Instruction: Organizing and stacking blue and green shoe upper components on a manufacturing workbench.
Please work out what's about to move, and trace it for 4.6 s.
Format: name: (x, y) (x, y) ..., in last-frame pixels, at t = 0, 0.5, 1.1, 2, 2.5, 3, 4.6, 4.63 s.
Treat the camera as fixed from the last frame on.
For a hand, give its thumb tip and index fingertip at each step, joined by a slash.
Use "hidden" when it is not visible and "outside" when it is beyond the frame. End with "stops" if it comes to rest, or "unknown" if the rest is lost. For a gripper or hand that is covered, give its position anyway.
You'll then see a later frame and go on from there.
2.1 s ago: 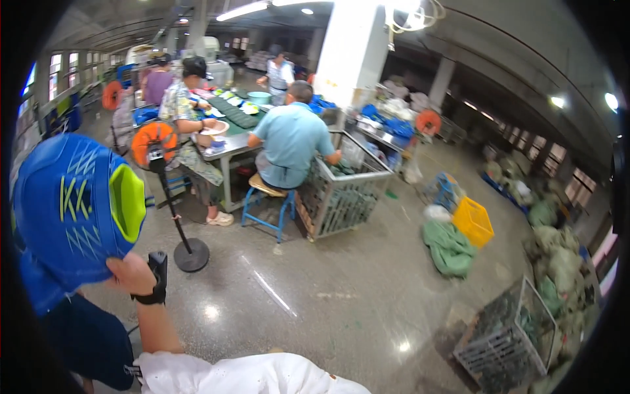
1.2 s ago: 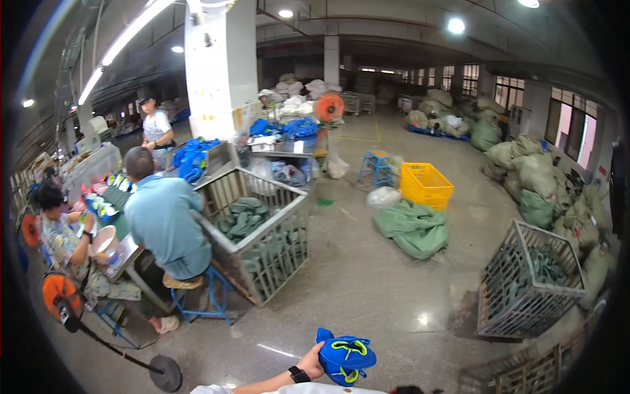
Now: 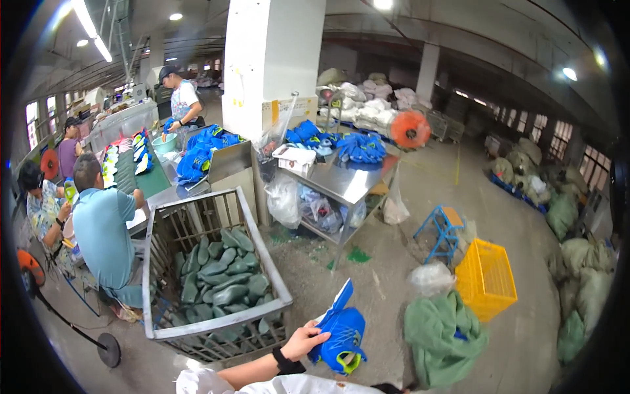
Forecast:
blue shoe upper with green lining: (342, 340) (354, 264) (330, 194) (331, 192) (331, 199) stops
blue shoe upper with green lining: (341, 297) (337, 238) (307, 184) (315, 186) (313, 191) stops
black shoe upper with red lining: hidden (405, 314) (368, 210) (356, 184) (375, 176) (355, 178) (361, 153) (362, 153)
black shoe upper with red lining: hidden hidden hidden (355, 158) (356, 144) stops
left hand: (328, 336)/(329, 339) (338, 259)/(339, 264) (317, 198)/(319, 198) (324, 197)/(325, 197) (322, 200)/(323, 202) stops
right hand: (396, 393)/(403, 389) (418, 315)/(420, 315) (382, 207)/(377, 204) (367, 178)/(360, 178) (372, 167)/(365, 169) (349, 172)/(345, 172) (363, 155)/(363, 153) (364, 154)/(364, 152)

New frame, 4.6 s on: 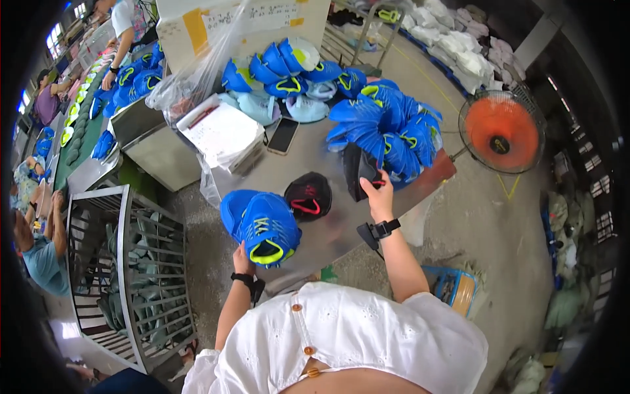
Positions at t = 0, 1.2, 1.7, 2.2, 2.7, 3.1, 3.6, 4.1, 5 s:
blue shoe upper with green lining: (269, 230) (271, 228) (279, 226) (276, 217) (278, 218) (278, 221) (280, 221) (274, 224) (275, 225)
black shoe upper with red lining: (361, 171) (311, 188) (312, 195) (311, 202) outside (138, 22) outside (331, 207) (326, 198)
black shoe upper with red lining: (308, 196) hidden hidden hidden outside (93, 61) outside hidden hidden
left hand: (242, 241)/(253, 242) (245, 239)/(256, 240) (255, 237)/(263, 241) (255, 233)/(263, 238) (255, 232)/(260, 236) (255, 234)/(262, 239) (257, 233)/(263, 238) (250, 236)/(258, 238) (251, 238)/(259, 242)
right hand: (362, 180)/(370, 169) (313, 219)/(308, 205) (308, 188)/(324, 165) (326, 195)/(324, 194) (366, 29)/(416, 12) (215, 81)/(267, 62) (364, 47)/(394, 38) (336, 224)/(334, 217) (326, 227)/(326, 220)

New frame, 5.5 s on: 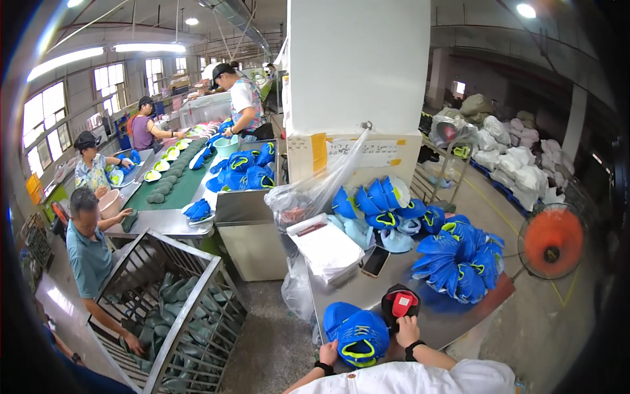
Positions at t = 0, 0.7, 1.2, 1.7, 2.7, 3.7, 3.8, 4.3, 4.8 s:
blue shoe upper with green lining: (362, 338) (355, 346) (355, 352) (357, 355) (363, 346) (399, 329) (403, 327) (395, 339) (414, 328)
blue shoe upper with green lining: (339, 317) (338, 321) (335, 329) (336, 331) (345, 320) (369, 304) stops
black shoe upper with red lining: (400, 305) (425, 261) (469, 191) (440, 179) (429, 199) stops
left hand: (336, 340)/(336, 344) (330, 348)/(337, 352) (341, 349)/(348, 350) (343, 341)/(350, 341) (337, 346)/(345, 349) (391, 352)/(382, 334) (383, 351)/(373, 333) (382, 349)/(367, 336) (389, 347)/(390, 333)
right hand: (396, 332)/(397, 325) (444, 274)/(441, 275) (480, 197)/(477, 198) (438, 197)/(440, 194) (424, 252)/(415, 243) (414, 320)/(411, 320) (419, 319)/(416, 317) (409, 326)/(406, 323) (429, 316)/(418, 315)

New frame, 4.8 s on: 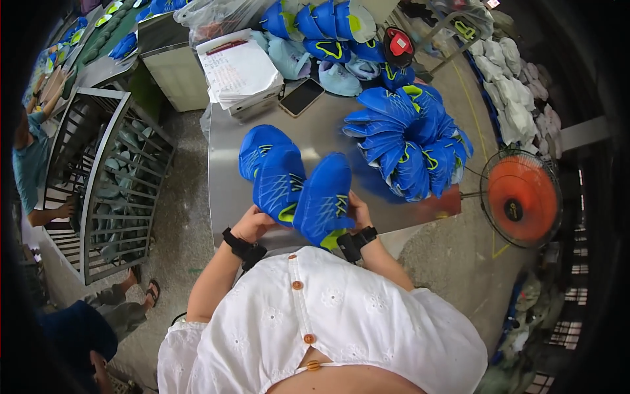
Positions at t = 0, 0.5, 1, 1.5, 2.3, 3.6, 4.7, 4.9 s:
blue shoe upper with green lining: (324, 201) (325, 202) (356, 196) (407, 185) hidden hidden hidden (331, 188)
blue shoe upper with green lining: (280, 184) (302, 185) (376, 168) (185, 141) (382, 162) hidden hidden (296, 171)
blue shoe upper with green lining: (261, 149) (261, 149) (261, 149) (261, 149) (261, 149) (260, 131) (269, 157) (266, 163)
left hand: (276, 221)/(285, 201) (295, 227)/(304, 204) (322, 227)/(333, 214) (228, 188)/(220, 164) (340, 224)/(359, 211) (264, 158)/(254, 132) (296, 185)/(269, 154) (281, 188)/(271, 167)
right hand: (347, 192)/(335, 184) (339, 190)/(330, 181) (377, 154)/(361, 138) (418, 156)/(395, 150) (362, 154)/(341, 151) unknown

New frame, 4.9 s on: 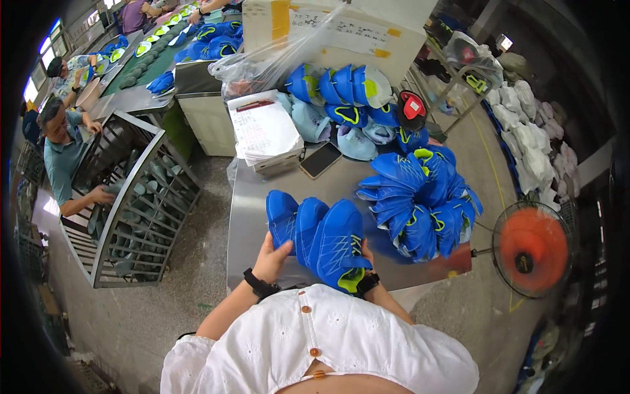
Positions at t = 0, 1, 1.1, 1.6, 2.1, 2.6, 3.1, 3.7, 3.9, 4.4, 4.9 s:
blue shoe upper with green lining: (341, 246) (323, 251) (321, 248) (327, 247) (314, 244) (329, 254) (323, 231) (318, 75) (312, 81) stops
blue shoe upper with green lining: (310, 229) (318, 232) (317, 230) (328, 209) hidden hidden hidden (339, 44) (333, 47) (322, 53) (328, 56)
blue shoe upper with green lining: (282, 219) (279, 216) (277, 217) (302, 210) hidden hidden hidden (360, 60) (352, 57) (335, 51) hidden
left hand: (293, 243)/(286, 223) (302, 265)/(304, 240) (299, 263)/(306, 238) (303, 253)/(315, 236) (297, 249)/(283, 222) (310, 255)/(302, 229) (302, 231)/(290, 206) (277, 255)/(263, 223) stops
right hand: (364, 237)/(341, 236) (340, 238)/(333, 228) (345, 237)/(334, 228) (351, 240)/(340, 226) (331, 233)/(335, 221) (347, 251)/(346, 232) (339, 226)/(344, 211) (333, 75)/(345, 75) (321, 81)/(340, 86) (322, 74)/(339, 76) (319, 78)/(341, 83)

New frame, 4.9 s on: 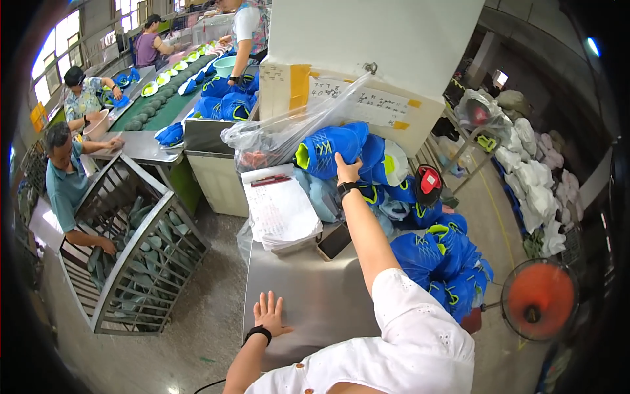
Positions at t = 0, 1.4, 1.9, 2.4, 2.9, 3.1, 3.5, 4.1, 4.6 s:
blue shoe upper with green lining: (327, 152) (321, 170) (318, 172) (310, 164) (305, 166) (300, 166) (292, 174) (270, 230) (265, 223)
right hand: (336, 153)/(358, 157) (325, 166)/(366, 169) (327, 174)/(358, 185) (309, 173)/(315, 174) (309, 176)/(312, 183) (307, 174)/(310, 180) (303, 189)/(315, 183) (300, 248)/(312, 217) (292, 229)/(284, 225)

